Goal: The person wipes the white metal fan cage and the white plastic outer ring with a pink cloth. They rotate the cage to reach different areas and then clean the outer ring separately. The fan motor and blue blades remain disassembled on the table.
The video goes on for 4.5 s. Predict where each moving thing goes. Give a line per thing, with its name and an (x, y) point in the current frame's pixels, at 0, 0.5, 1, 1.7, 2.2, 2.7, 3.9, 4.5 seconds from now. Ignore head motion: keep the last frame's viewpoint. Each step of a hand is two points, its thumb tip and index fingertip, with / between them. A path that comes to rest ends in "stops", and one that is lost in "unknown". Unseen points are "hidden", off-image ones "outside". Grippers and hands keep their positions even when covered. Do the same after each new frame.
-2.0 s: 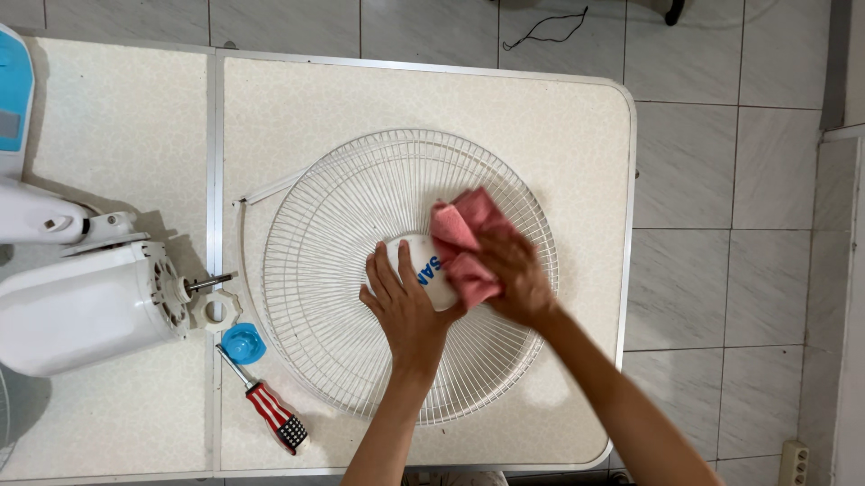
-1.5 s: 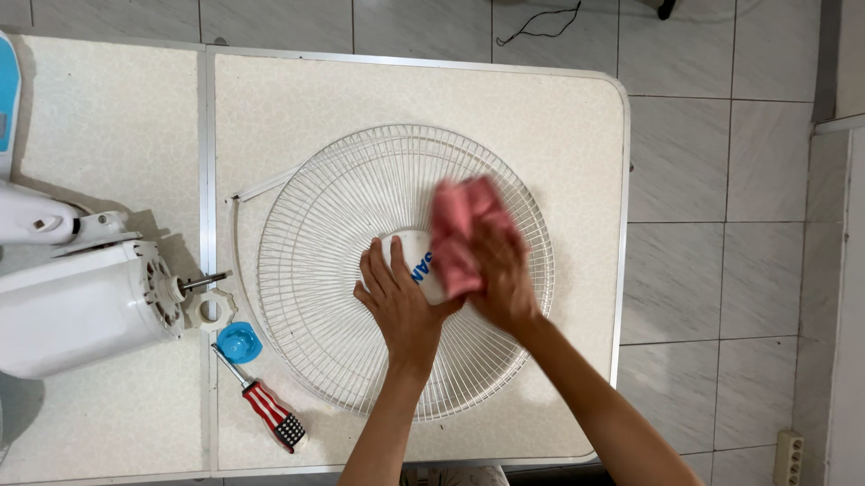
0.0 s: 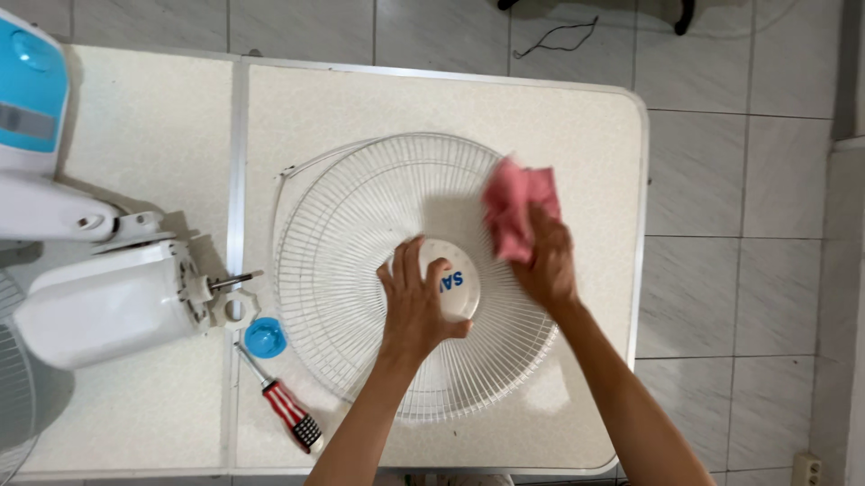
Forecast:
pink cloth: (519, 207) (476, 255) (522, 199) (524, 193) (535, 186) (483, 243) (545, 202) (541, 201)
left hand: (468, 333)/(445, 264) (471, 321)/(436, 258) (468, 327)/(432, 259) (470, 328)/(432, 259) (473, 334)/(432, 262) (474, 326)/(434, 260) (447, 345)/(436, 260) (479, 310)/(411, 252)
right hand: (507, 234)/(534, 204) (471, 289)/(476, 260) (504, 228)/(527, 203) (507, 226)/(521, 208) (523, 218)/(532, 202) (483, 278)/(499, 243) (533, 239)/(542, 220) (528, 236)/(537, 221)

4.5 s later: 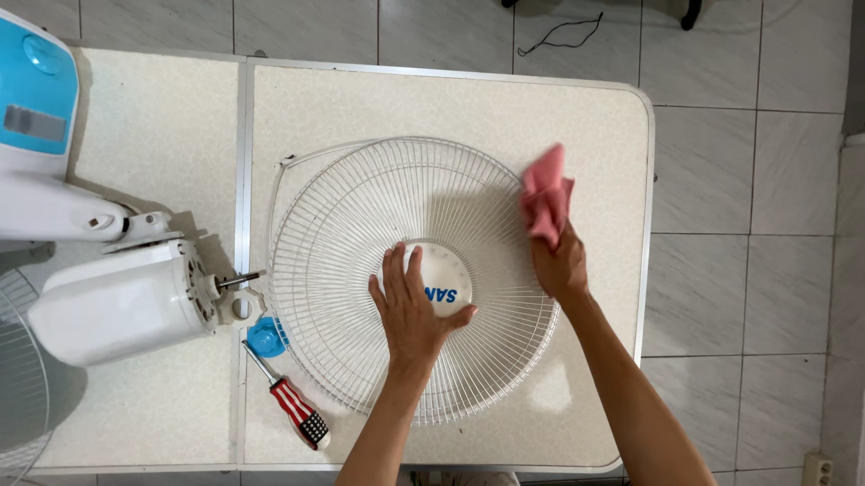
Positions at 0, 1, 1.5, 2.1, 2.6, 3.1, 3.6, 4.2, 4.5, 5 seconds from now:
pink cloth: (546, 197) (495, 227) (536, 186) (521, 188) (475, 249) (478, 225) (535, 199) (541, 193) (466, 258) (530, 201)
left hand: (482, 307)/(415, 249) (482, 307)/(409, 249) (482, 309)/(408, 250) (476, 306)/(412, 250) (471, 322)/(437, 261) (453, 325)/(439, 257) (458, 330)/(417, 253) (472, 318)/(401, 251) (462, 303)/(399, 250) (469, 314)/(399, 252)
right hand: (532, 233)/(542, 218) (492, 264)/(500, 230) (532, 231)/(547, 216) (523, 227)/(535, 214) (477, 279)/(476, 246) (478, 263)/(491, 225) (513, 240)/(529, 213) (531, 235)/(546, 220) (466, 287)/(470, 263) (513, 246)/(531, 217)

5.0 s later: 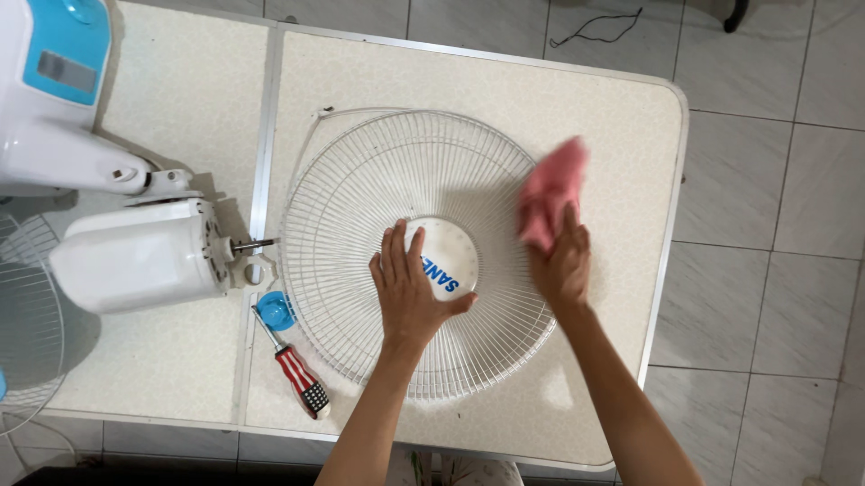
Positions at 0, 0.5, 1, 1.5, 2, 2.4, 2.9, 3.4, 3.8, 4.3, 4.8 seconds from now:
pink cloth: (551, 193) (564, 190) (505, 222) (474, 241) (491, 230) (563, 190) (515, 212) (479, 237) (545, 161) (552, 180) (475, 238)
left hand: (479, 301)/(415, 231) (479, 298)/(417, 228) (472, 299)/(430, 235) (456, 299)/(447, 243) (448, 308)/(441, 241) (454, 309)/(438, 242) (455, 309)/(441, 243) (456, 307)/(441, 244) (456, 316)/(446, 260) (432, 325)/(446, 266) (470, 295)/(432, 219)
right hand: (530, 237)/(551, 210) (551, 226)/(559, 219) (499, 255)/(519, 218) (483, 278)/(486, 240) (489, 260)/(505, 228) (548, 223)/(560, 206) (510, 242)/(523, 208) (478, 271)/(486, 237) (530, 210)/(550, 181) (536, 219)/(552, 198) (482, 263)/(485, 231)

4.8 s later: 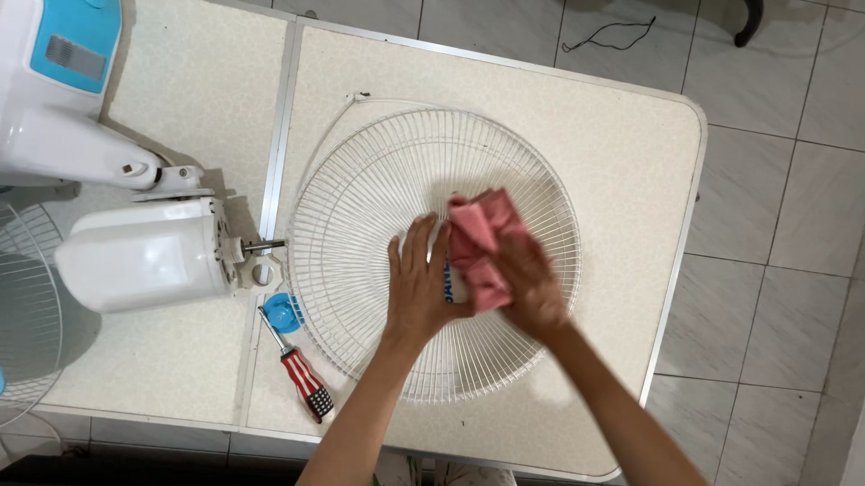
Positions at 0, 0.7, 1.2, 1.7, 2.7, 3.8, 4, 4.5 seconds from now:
pink cloth: (485, 244) (500, 227) (513, 214) (556, 159) (484, 214) (496, 142) (464, 226) (486, 109)
left hand: (478, 302)/(444, 225) (478, 317)/(445, 225) (480, 316)/(446, 225) (477, 318)/(444, 225) (476, 320)/(444, 229) (481, 323)/(441, 230) (473, 307)/(432, 233) (382, 247)/(340, 212)
right hand: (491, 269)/(496, 238) (504, 256)/(518, 230) (501, 243)/(524, 221) (539, 197)/(560, 181) (487, 244)/(497, 208) (480, 182)/(508, 149) (477, 264)/(477, 224) (462, 155)/(493, 117)

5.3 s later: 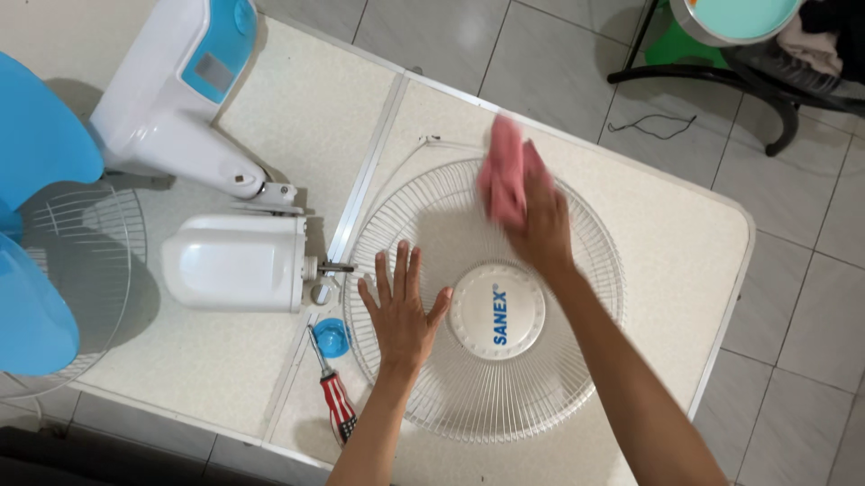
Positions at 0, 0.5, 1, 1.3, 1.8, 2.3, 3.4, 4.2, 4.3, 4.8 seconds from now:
white wire fan cage with SANEX badge: (485, 301) (490, 299) (493, 299) (486, 297) (488, 293) (484, 296) (567, 326) (542, 315) (538, 314) (519, 312)
pink cloth: (511, 173) (627, 235) (656, 295) (650, 292) (639, 319) (639, 322) (701, 378) (721, 336) (721, 334) (691, 337)
left hand: (453, 289)/(416, 249) (457, 292)/(399, 253) (438, 278)/(383, 250) (451, 286)/(416, 253) (398, 205)/(371, 197) (384, 196)/(360, 215) (467, 243)/(455, 281) (425, 288)/(420, 259) (419, 294)/(413, 261) (399, 307)/(385, 279)
right hand: (502, 214)/(520, 168) (612, 257)/(626, 259) (653, 297)/(644, 298) (647, 285)/(632, 287) (632, 317)/(613, 331) (638, 322)/(611, 339) (703, 367)/(675, 365) (692, 347)/(683, 327) (689, 347)/(680, 327) (669, 346)/(664, 329)

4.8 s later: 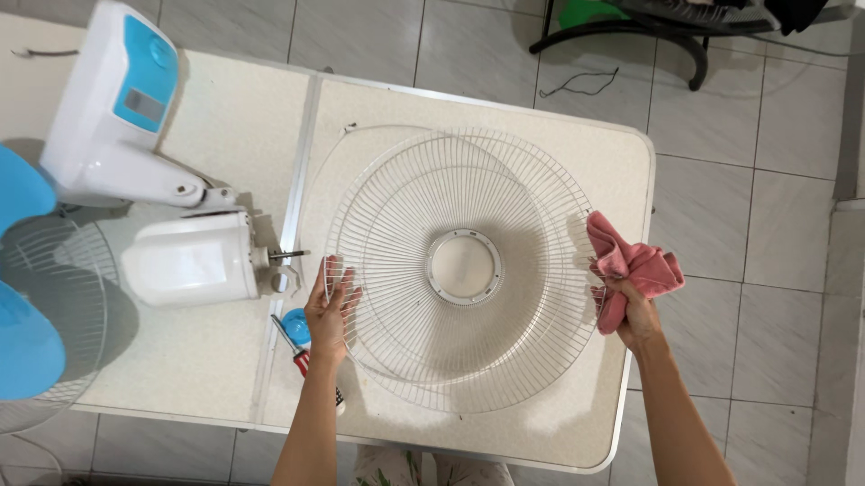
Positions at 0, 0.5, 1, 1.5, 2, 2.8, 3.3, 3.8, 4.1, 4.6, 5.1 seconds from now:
pink cloth: (630, 267) (499, 242) (436, 260) (450, 266) (470, 269) (477, 269) (473, 289) (493, 259) (510, 244) (549, 227) (531, 244)
left hand: (344, 284)/(327, 259) (447, 312)/(427, 234) (442, 320)/(429, 241) (442, 326)/(432, 239) (443, 330)/(431, 242) (445, 326)/(432, 240) (443, 319)/(431, 241) (489, 296)/(465, 226) (492, 310)/(465, 232) stops
right hand: (611, 280)/(606, 265) (508, 270)/(527, 237) (436, 299)/(439, 256) (453, 309)/(453, 258) (477, 291)/(483, 267) (482, 295)/(467, 259) (471, 313)/(471, 280) (487, 287)/(497, 246) (510, 264)/(508, 237) (540, 242)/(540, 221) (523, 254)/(530, 235)

